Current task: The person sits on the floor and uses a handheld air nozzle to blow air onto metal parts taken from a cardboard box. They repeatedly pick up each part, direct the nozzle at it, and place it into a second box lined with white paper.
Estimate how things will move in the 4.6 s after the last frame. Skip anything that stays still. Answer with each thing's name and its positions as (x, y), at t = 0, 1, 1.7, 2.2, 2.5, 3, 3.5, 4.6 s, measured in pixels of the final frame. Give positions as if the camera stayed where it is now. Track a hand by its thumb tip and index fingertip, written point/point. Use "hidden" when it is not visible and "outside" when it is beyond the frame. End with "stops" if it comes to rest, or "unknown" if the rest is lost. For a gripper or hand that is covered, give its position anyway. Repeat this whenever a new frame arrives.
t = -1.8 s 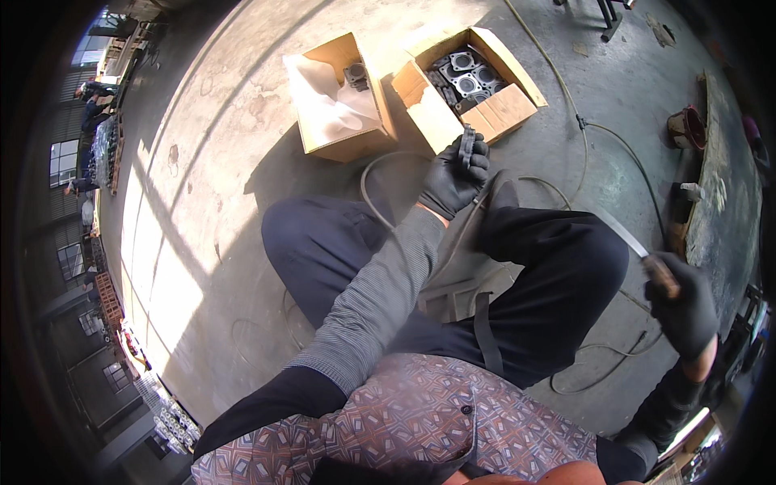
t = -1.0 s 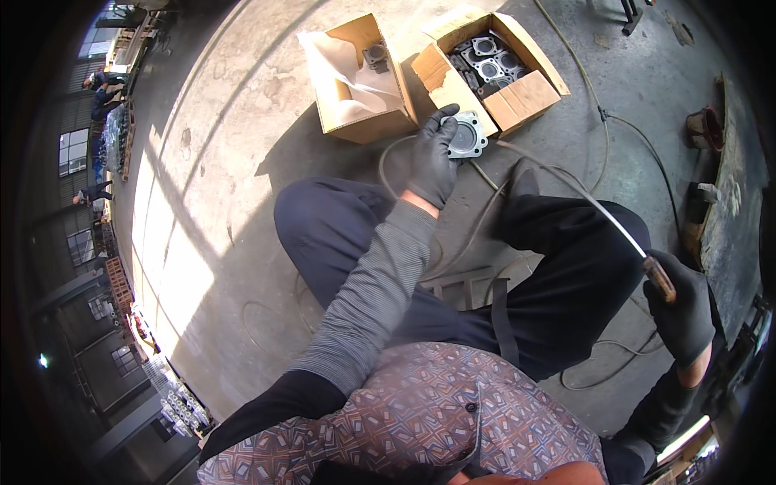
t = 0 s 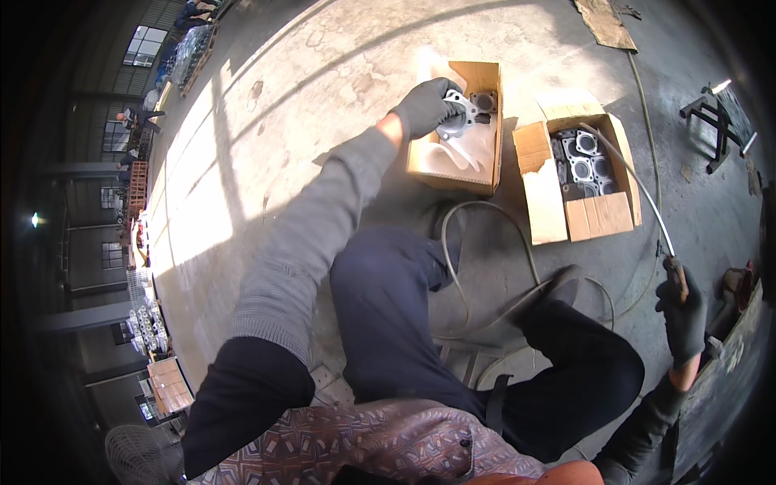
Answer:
air blow gun with long metal nozzle: (671, 249) (620, 193) (619, 196) (624, 204) (639, 209) (651, 244) (654, 251) (676, 267)
left hand: (457, 110)/(460, 103) (462, 114)/(461, 114) (461, 120)/(462, 115) (457, 122)/(456, 121) (454, 124)/(450, 121) (585, 161)/(586, 146) (586, 155)/(582, 145) (578, 151)/(581, 141)
right hand: (667, 288)/(669, 261) (622, 216)/(617, 203) (621, 219)/(617, 209) (621, 227)/(617, 213) (635, 231)/(632, 218) (651, 273)/(652, 262) (647, 281)/(649, 263) (662, 299)/(666, 275)

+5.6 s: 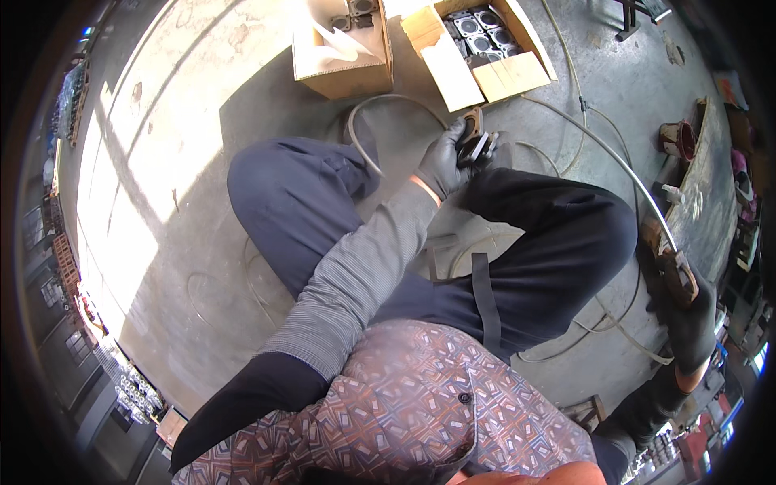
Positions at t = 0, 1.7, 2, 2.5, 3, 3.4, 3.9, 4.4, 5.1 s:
air blow gun with long metal nozzle: (673, 245) (618, 231) (611, 224) (638, 225) (611, 137) (577, 100) (549, 97) (533, 89) (530, 91)
square gray metal flange parts: (474, 141) (458, 137) (457, 137) (461, 139) (400, 49) (335, 11) (340, 27) (344, 32) (334, 20)
left hand: (457, 118)/(482, 127) (451, 128)/(456, 113) (447, 126)/(458, 122) (442, 117)/(461, 123) (398, 33)/(407, 25) (338, 7)/(341, 6) (336, 17)/(341, 20) (345, 18)/(352, 16) (341, 33)/(338, 24)
right hand: (642, 292)/(641, 267) (625, 274)/(619, 248) (630, 267)/(627, 241) (643, 258)/(639, 232) (624, 161)/(618, 141) (584, 120)/(576, 109) (558, 111)/(549, 104) (541, 107)/(534, 97) (536, 108)/(529, 101)

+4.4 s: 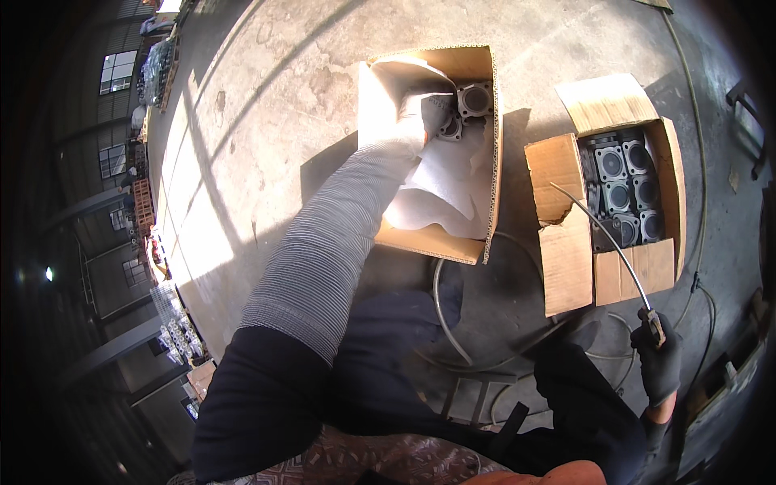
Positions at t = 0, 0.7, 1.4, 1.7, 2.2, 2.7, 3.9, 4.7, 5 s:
air blow gun with long metal nozzle: (647, 304) (642, 306) (645, 308) (644, 308) (644, 307) (682, 348) (662, 365) (659, 364) (663, 370)
square gray metal flange parts: (449, 120) (436, 100) (446, 109) (442, 101) (439, 96) (441, 100) hidden hidden hidden
left hand: (450, 96)/(460, 92) (444, 119)/(442, 103) (443, 124)/(444, 110) (439, 108)/(441, 98) (444, 109)/(446, 100) (430, 125)/(433, 122) (617, 202)/(611, 186) (608, 223)/(611, 188) (613, 227)/(612, 199)
right hand: (641, 336)/(642, 316) (635, 336)/(635, 320) (636, 335)/(635, 322) (634, 336)/(635, 321) (634, 337)/(634, 321) (664, 373)/(671, 354) (648, 388)/(654, 378) (646, 389)/(651, 377) (648, 396)/(655, 384)

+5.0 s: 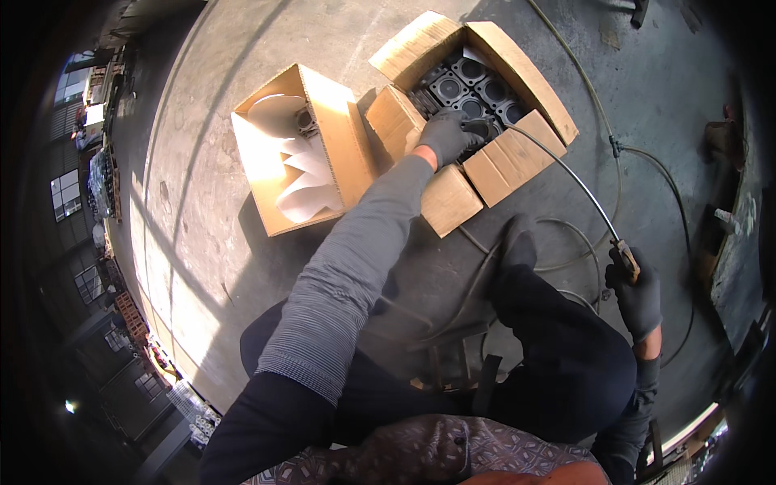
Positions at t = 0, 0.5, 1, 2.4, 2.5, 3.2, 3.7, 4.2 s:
air blow gun with long metal nozzle: (615, 236) (655, 331) (604, 437) (587, 484) (567, 468) (597, 454) (588, 453) (711, 342)
square gray metal flange parts: (474, 131) (431, 213) (419, 286) (378, 315) (383, 318) (360, 340) (355, 335) (307, 364)
left hand: (481, 138)/(472, 117) (402, 198)/(426, 178) (388, 276)/(418, 262) (368, 300)/(378, 305) (367, 301)/(381, 307) (349, 322)/(389, 330) (346, 319)/(382, 327) (286, 352)/(307, 361)
right hand: (614, 271)/(616, 255) (655, 375)/(656, 358) (596, 465)/(603, 452) outside (570, 484)/(566, 480) (592, 471)/(591, 467) (590, 470)/(591, 466) (658, 372)/(686, 336)

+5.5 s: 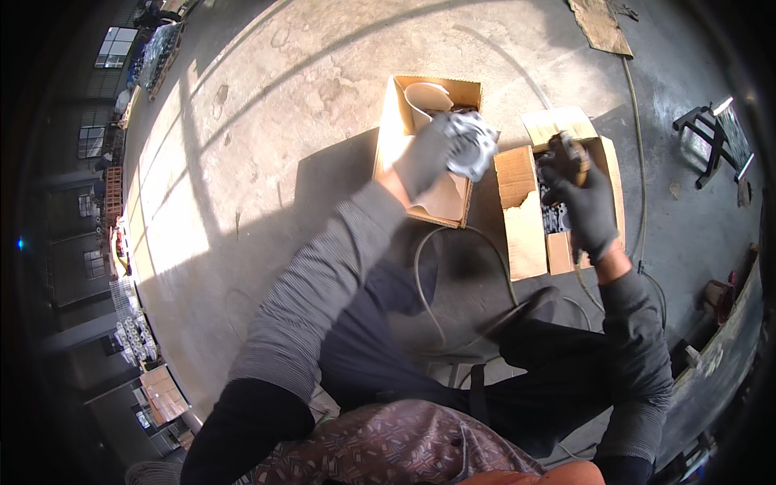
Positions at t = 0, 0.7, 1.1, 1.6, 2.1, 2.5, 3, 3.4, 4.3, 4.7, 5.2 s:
air blow gun with long metal nozzle: (561, 136) (570, 147) (566, 155) (571, 166) (579, 166) (582, 221) (569, 225) stops
square gray metal flange parts: (468, 145) (433, 125) (436, 124) (438, 120) (431, 121) (424, 187) (365, 127) (412, 119) (433, 121) stops
white lining paper: (439, 194) (439, 194) (439, 194) (439, 194) (439, 194) (439, 194) (422, 157) (442, 170) (441, 175) (441, 167) (432, 154)
left hand: (464, 142)/(471, 126) (437, 126)/(434, 128) (441, 133)/(438, 135) (444, 121)/(440, 117) (432, 113)/(425, 114) (425, 194)/(426, 182) (366, 138)/(370, 115) (413, 125)/(421, 116) (425, 121)/(424, 120) (414, 146)/(412, 138) (434, 170)/(430, 156)
right hand: (545, 170)/(548, 152) (556, 183)/(557, 166) (555, 192)/(555, 174) (555, 206)/(555, 187) (572, 211)/(573, 191) (583, 236)/(588, 214) (423, 143)/(440, 148) (392, 149)/(394, 146) (397, 188)/(399, 184) (413, 193)/(412, 189) (429, 183)/(430, 165)

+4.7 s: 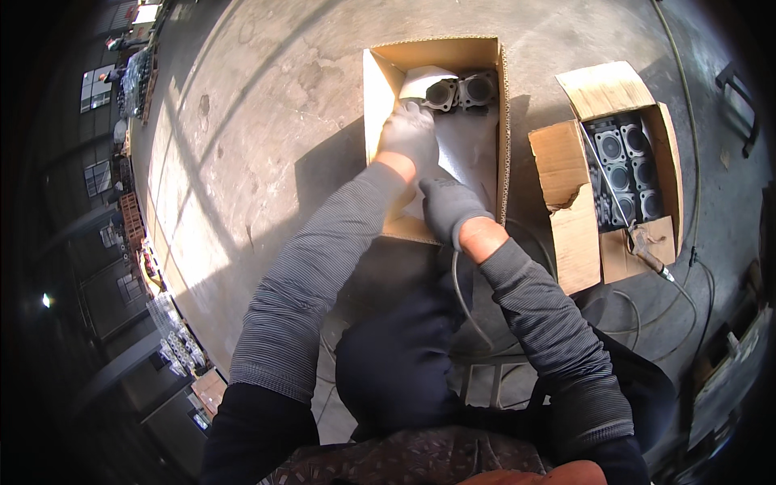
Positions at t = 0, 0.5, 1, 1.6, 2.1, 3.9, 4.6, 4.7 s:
air blow gun with long metal nozzle: (627, 224) (627, 224) (627, 224) (627, 224) (627, 224) (704, 279) (674, 313) (675, 311)
white lining paper: (461, 152) (446, 139) (448, 150) (456, 142) (455, 141) (457, 176) stops
left hand: (421, 129)/(417, 118) (451, 153)/(444, 135) (436, 92)/(432, 94) (451, 92)/(448, 91) (445, 182)/(445, 172) (514, 169)/(501, 157) (638, 178)/(633, 141) (636, 174)/(630, 137)
right hand: (429, 197)/(427, 190) (448, 181)/(446, 156) (455, 181)/(454, 156) (450, 184)/(449, 166) (447, 211)/(454, 200) (690, 327)/(694, 312) (658, 357)/(664, 341) (658, 355)/(664, 338)

